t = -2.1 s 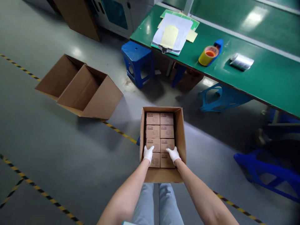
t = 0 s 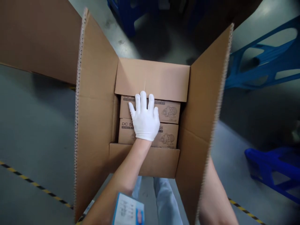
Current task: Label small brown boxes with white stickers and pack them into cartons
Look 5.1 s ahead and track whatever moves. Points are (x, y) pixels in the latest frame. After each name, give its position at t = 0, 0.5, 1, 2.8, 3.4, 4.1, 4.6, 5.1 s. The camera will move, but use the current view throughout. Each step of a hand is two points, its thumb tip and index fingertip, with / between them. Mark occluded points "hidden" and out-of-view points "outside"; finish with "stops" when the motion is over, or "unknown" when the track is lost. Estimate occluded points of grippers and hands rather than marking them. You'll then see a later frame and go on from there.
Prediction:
brown cardboard carton of small boxes: (150, 122) (137, 119) (146, 113) (151, 121) (145, 118) (147, 122) (145, 124) (150, 124)
left hand: (156, 109)/(152, 94) (137, 132)/(139, 109) (122, 111)/(115, 89) (147, 119)/(158, 117) (152, 112)/(158, 113) unknown

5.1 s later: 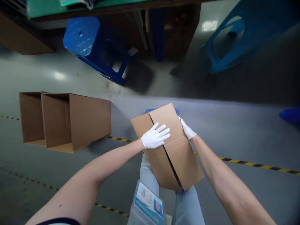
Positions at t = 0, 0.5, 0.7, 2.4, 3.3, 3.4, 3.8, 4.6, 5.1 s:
brown cardboard carton of small boxes: (168, 149) (170, 142) (174, 143) (162, 135) (172, 144) (171, 145) (172, 143) stops
blue tape dispenser with yellow tape roll: outside outside outside outside (171, 151) (171, 153) (169, 154) (206, 143) (205, 135)
left hand: (163, 142)/(170, 136) (165, 138)/(171, 130) (172, 130)/(174, 118) (174, 134)/(178, 126) (172, 137)/(178, 124) (172, 137)/(178, 125) (171, 138)/(178, 124) (175, 134)/(178, 125) (174, 134)/(178, 125)

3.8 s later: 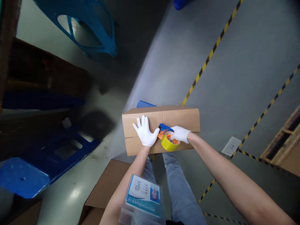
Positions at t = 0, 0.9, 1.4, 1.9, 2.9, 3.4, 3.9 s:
brown cardboard carton of small boxes: (161, 130) (161, 133) (161, 133) (159, 131) (160, 129) (167, 125) (172, 120)
blue tape dispenser with yellow tape roll: (168, 138) (167, 106) (162, 101) (163, 104) (161, 162) (159, 141) (142, 139)
left hand: (156, 128)/(147, 118) (154, 124)/(148, 117) (153, 125)/(148, 117) (154, 125)/(148, 117) (155, 125)/(148, 116) (154, 125)/(151, 117) (156, 151)/(159, 144)
right hand: (172, 141)/(168, 138) (159, 101)/(165, 101) (154, 98)/(160, 99) (154, 94)/(161, 104) (160, 157)/(162, 156) (163, 148)/(157, 129) (146, 144)/(143, 137)

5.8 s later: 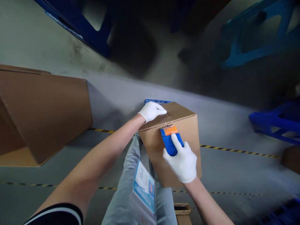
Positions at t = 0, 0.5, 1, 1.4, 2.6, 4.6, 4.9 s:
brown cardboard carton of small boxes: (172, 144) (171, 144) (171, 144) (170, 142) (160, 119) (160, 132) (161, 130)
blue tape dispenser with yellow tape roll: (172, 140) (172, 140) (171, 139) (172, 140) (183, 191) hidden hidden
left hand: (166, 113)/(165, 114) (160, 115)/(157, 111) (163, 114)/(161, 118) (186, 122)/(175, 117) (197, 177)/(198, 160) (179, 175)/(176, 177) (179, 175)/(174, 175)
right hand: (168, 148)/(174, 134) (169, 148)/(174, 135) (169, 147)/(173, 134) (168, 149)/(174, 134) (181, 197)/(183, 189) unknown

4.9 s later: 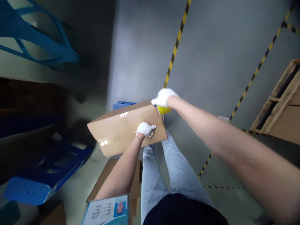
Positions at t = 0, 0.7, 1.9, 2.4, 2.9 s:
brown cardboard carton of small boxes: (128, 129) (133, 128) (124, 136) (127, 134) (130, 132)
blue tape dispenser with yellow tape roll: hidden (169, 150) (73, 122) (87, 122) (106, 171)
left hand: (157, 127)/(153, 133) (158, 126)/(152, 130) (107, 157)/(108, 160) unknown

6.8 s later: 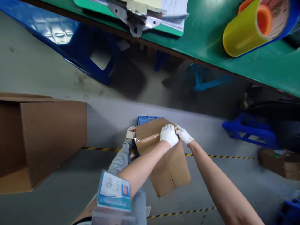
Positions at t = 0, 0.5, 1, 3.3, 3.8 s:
brown cardboard carton of small boxes: (163, 156) (161, 157) (159, 157) (170, 163) (171, 164)
left hand: (175, 134)/(174, 131) (142, 146)/(132, 135) (142, 142)/(141, 136) (189, 161)/(181, 153) (188, 161)/(181, 153)
right hand: (176, 131)/(172, 126) (160, 134)/(166, 130) (136, 143)/(144, 139) (176, 165)/(171, 161) unknown

